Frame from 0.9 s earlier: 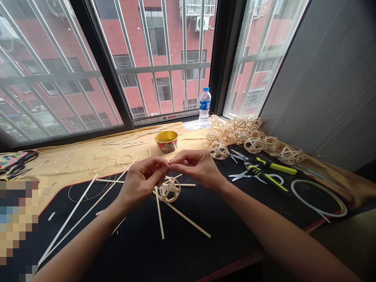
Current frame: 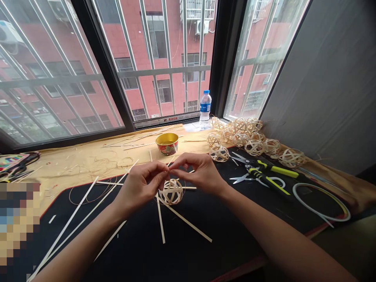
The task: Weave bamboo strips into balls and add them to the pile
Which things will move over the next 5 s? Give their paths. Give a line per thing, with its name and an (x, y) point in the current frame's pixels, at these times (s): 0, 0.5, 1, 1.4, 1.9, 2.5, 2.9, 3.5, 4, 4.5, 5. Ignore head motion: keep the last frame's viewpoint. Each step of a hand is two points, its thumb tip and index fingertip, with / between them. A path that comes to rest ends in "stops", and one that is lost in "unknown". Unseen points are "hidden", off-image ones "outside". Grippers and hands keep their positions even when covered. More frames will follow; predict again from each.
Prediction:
woven bamboo ball: (171, 191) (171, 191) (171, 191) (171, 191) (172, 190) (172, 191) (173, 191) (171, 191) (179, 184) (172, 185) (172, 186)
thin binding strand: (169, 167) (170, 168) (169, 167) (170, 168) (169, 168) (173, 170) (173, 168) (172, 165) (191, 167) (194, 155) (204, 219)
left hand: (171, 172)/(171, 180) (174, 174)/(171, 179) (174, 172)/(170, 176) (173, 170)/(169, 176) (175, 171)/(169, 176) (179, 173)/(169, 180) (178, 173)/(179, 177) (173, 166)/(178, 168) (183, 201)/(184, 178) (177, 186)/(177, 177) (179, 189)/(175, 179)
right hand: (170, 172)/(169, 170) (171, 172)/(170, 173) (169, 171)/(173, 171) (170, 170)/(175, 172) (169, 170)/(178, 170) (171, 171)/(195, 166) (171, 166)/(194, 166) (174, 164)/(190, 164) (202, 131)/(199, 142) (230, 126)/(216, 149) (177, 182)/(177, 184)

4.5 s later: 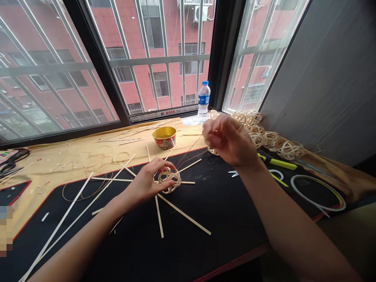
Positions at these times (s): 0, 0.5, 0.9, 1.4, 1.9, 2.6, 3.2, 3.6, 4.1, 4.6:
thin binding strand: (193, 147) (203, 213) (203, 214) (205, 211) (199, 185) (199, 161) (205, 186) (208, 192) (205, 192) (202, 193)
left hand: (175, 181)/(175, 171) (176, 183)/(173, 174) (177, 183)/(173, 171) (177, 181)/(175, 169) (182, 184)/(176, 171) (178, 179)/(177, 175) (181, 183)/(180, 179) (178, 178)/(179, 178) stops
right hand: (232, 114)/(216, 141) (174, 177)/(175, 179) (172, 175)/(177, 179) (171, 170)/(178, 174) (177, 160)/(182, 165) (210, 147)/(207, 147) (180, 162)/(182, 169) (189, 169)/(194, 175) (185, 162)/(186, 169) (175, 164)/(181, 166)

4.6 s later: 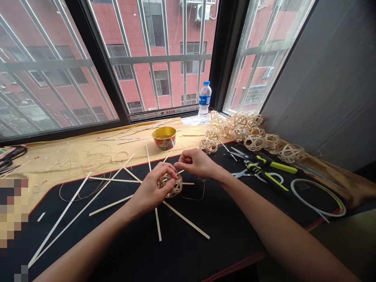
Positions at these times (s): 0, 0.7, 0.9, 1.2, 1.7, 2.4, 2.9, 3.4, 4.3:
woven bamboo ball: (171, 183) (171, 184) (171, 185) (171, 185) (169, 185) (170, 186) (170, 186) (173, 192) (173, 194)
thin binding strand: (201, 196) (200, 200) (200, 200) (201, 202) (201, 200) (199, 201) (187, 197) (193, 195) (195, 202)
left hand: (176, 179)/(177, 181) (176, 176)/(175, 178) (176, 179)/(174, 178) (177, 180)/(176, 181) (174, 175)/(177, 176) (179, 178)/(180, 175) (179, 180)/(178, 178) (182, 190)/(185, 189) (182, 197)/(191, 189)
right hand: (175, 166)/(181, 168) (174, 166)/(178, 167) (174, 167)/(177, 167) (173, 167)/(178, 168) (178, 166)/(185, 167) (180, 164)/(187, 165) (183, 189)/(191, 196) (200, 199)/(205, 208) (203, 207)/(208, 220)

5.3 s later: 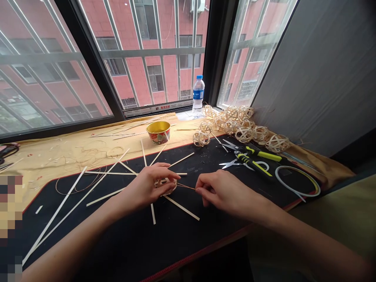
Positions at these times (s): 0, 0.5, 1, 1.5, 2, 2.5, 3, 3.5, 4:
woven bamboo ball: (165, 183) (165, 184) (165, 184) (166, 182) (168, 178) (165, 177) (156, 175) (159, 176) (161, 177)
thin binding strand: (187, 186) (184, 196) (184, 195) (183, 190) (198, 200) (161, 161) (164, 160) (165, 161) (169, 158)
left hand: (176, 185)/(180, 184) (176, 189)/(179, 188) (175, 188)/(180, 187) (176, 188)/(178, 189) (177, 180)/(177, 186) (168, 161)/(166, 166) (164, 159)/(165, 161) stops
right hand: (199, 190)/(202, 201) (196, 203)/(198, 216) (195, 202)/(198, 213) (188, 195)/(192, 207) (173, 174)/(182, 188) (160, 165)/(159, 157) (154, 168)/(160, 167) (157, 167)/(158, 169) (161, 167)/(160, 170)

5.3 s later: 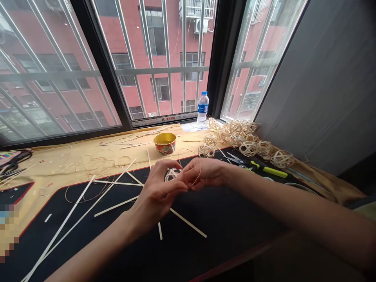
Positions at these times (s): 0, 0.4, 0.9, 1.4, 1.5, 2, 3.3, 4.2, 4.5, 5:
woven bamboo ball: (173, 177) (159, 176) (161, 178) (159, 186) (158, 186) (161, 200) (159, 185) (162, 180) (162, 183) (166, 190)
thin binding strand: (196, 172) (204, 186) (171, 181) (161, 156) (160, 156) (161, 166) (165, 164) (182, 200) (180, 208) (171, 206)
left hand: (182, 185)/(190, 191) (181, 194)/(191, 197) (170, 172)/(172, 176) (165, 161)/(162, 166) (164, 163)/(163, 168) (164, 174)/(163, 177) (168, 168)/(166, 165) (169, 181)/(171, 181) (173, 184)/(173, 184) (174, 184)/(178, 188)
right hand: (177, 183)/(178, 185) (175, 185)/(178, 187) (178, 176)/(178, 181) (166, 164)/(166, 167) (163, 167)/(165, 170) (160, 185)/(161, 185) (169, 169)/(172, 170) (170, 179)/(177, 185) (169, 184)/(177, 188) (170, 188)/(178, 192)

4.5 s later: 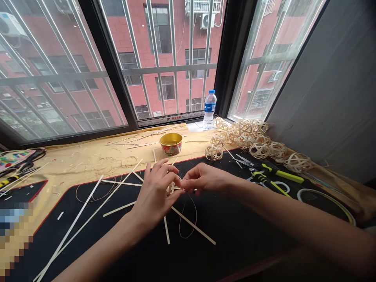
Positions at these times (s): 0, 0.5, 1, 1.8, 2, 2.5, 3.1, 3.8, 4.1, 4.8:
woven bamboo ball: (170, 186) (174, 194) (175, 199) (176, 201) (178, 201) (178, 201) (167, 206) (167, 178) (167, 179) (170, 183)
thin binding strand: (188, 213) (179, 211) (181, 203) (181, 188) (182, 188) (170, 179) (164, 171) (176, 174) (177, 169) (181, 172)
left hand: (181, 188)/(180, 188) (182, 188)/(186, 193) (181, 188)/(183, 192) (178, 172)/(178, 181) (174, 167)/(176, 175) (161, 160)/(160, 161) (148, 148)/(145, 145) (177, 182)/(176, 173) (176, 181)/(178, 175) (178, 178)/(180, 177)
right hand: (177, 189)/(184, 192) (179, 193)/(186, 197) (182, 192)/(191, 199) (183, 196)/(191, 201) (185, 191)/(187, 197) (185, 193)/(180, 196) (175, 194)/(179, 197) (174, 177)/(176, 180) (175, 175)/(176, 178) (182, 176)/(177, 177)

